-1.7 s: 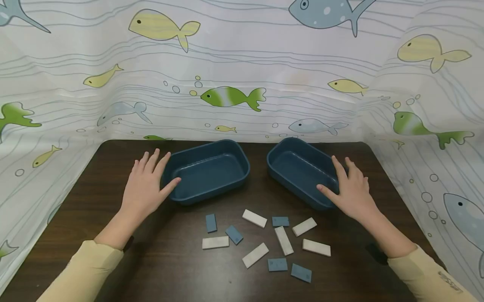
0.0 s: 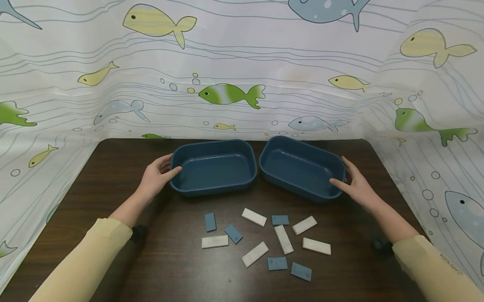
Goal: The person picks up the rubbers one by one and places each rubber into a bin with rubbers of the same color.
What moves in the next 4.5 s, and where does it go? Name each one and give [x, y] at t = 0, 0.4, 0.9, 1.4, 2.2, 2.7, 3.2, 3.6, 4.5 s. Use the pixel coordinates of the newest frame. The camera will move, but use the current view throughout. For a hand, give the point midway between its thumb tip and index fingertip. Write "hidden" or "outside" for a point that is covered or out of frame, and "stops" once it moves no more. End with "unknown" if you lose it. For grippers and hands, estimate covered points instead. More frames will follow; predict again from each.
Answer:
blue plastic bin: [213, 168] [217, 168] [218, 169] [221, 170] stops
right hand: [336, 168] [334, 163] [331, 160] [331, 158] [333, 160] [333, 159] [339, 152] [346, 148] [327, 193]

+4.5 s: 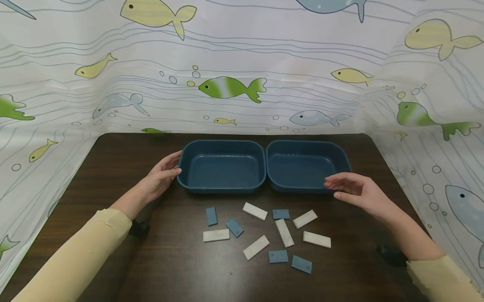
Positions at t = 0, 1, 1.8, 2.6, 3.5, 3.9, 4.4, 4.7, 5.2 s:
white rectangular rubber: [305, 219] [305, 219] [305, 220] [304, 221] [269, 197] [253, 184] [237, 171] [228, 168] [213, 167]
right hand: [328, 188] [300, 217] [301, 223] [298, 224] [265, 198] [249, 183] [233, 170] [224, 166] [208, 164]

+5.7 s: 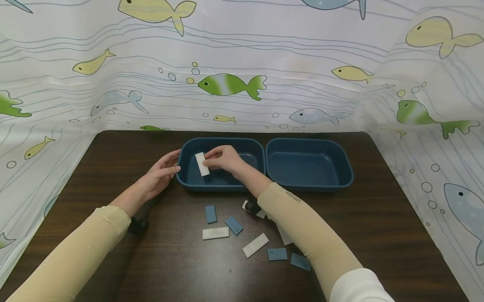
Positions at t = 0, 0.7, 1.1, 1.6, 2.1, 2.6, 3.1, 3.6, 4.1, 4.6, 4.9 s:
right hand: [199, 161] [194, 163] [194, 165] [195, 167] [195, 168] [196, 167] [199, 163] [209, 157] [231, 162] [262, 178] [277, 191]

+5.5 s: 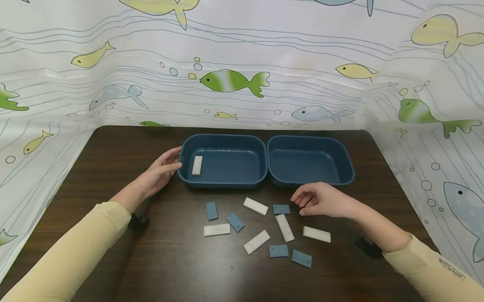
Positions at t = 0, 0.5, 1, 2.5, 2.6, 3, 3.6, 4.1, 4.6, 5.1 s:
white rectangular rubber: [317, 234] [317, 234] [317, 234] [316, 229] [313, 225] [294, 215] [271, 199] [253, 187] [241, 174] [227, 166]
right hand: [294, 210] [300, 225] [305, 236] [305, 229] [302, 226] [284, 213] [260, 196] [243, 182] [230, 168] [219, 160]

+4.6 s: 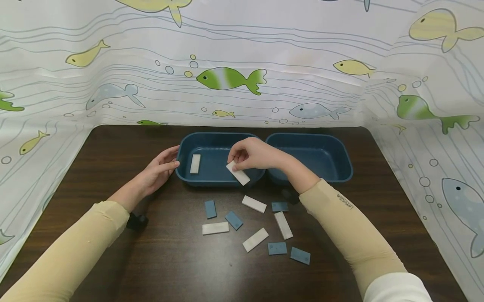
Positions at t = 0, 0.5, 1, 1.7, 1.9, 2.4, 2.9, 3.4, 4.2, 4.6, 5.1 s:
white rectangular rubber: [238, 173] [225, 165] [216, 160] [210, 162] stops
right hand: [227, 167] [217, 158] [211, 151] [205, 154] [205, 154] [203, 155] stops

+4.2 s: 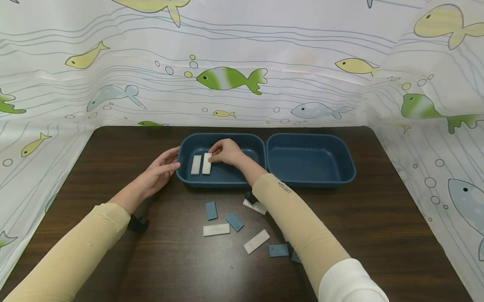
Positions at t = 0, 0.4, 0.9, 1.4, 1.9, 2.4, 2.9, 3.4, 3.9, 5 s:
right hand: [204, 157] [204, 158] [204, 158] [204, 159] [204, 158] [204, 152] [207, 151] [225, 163] [249, 184] [279, 214]

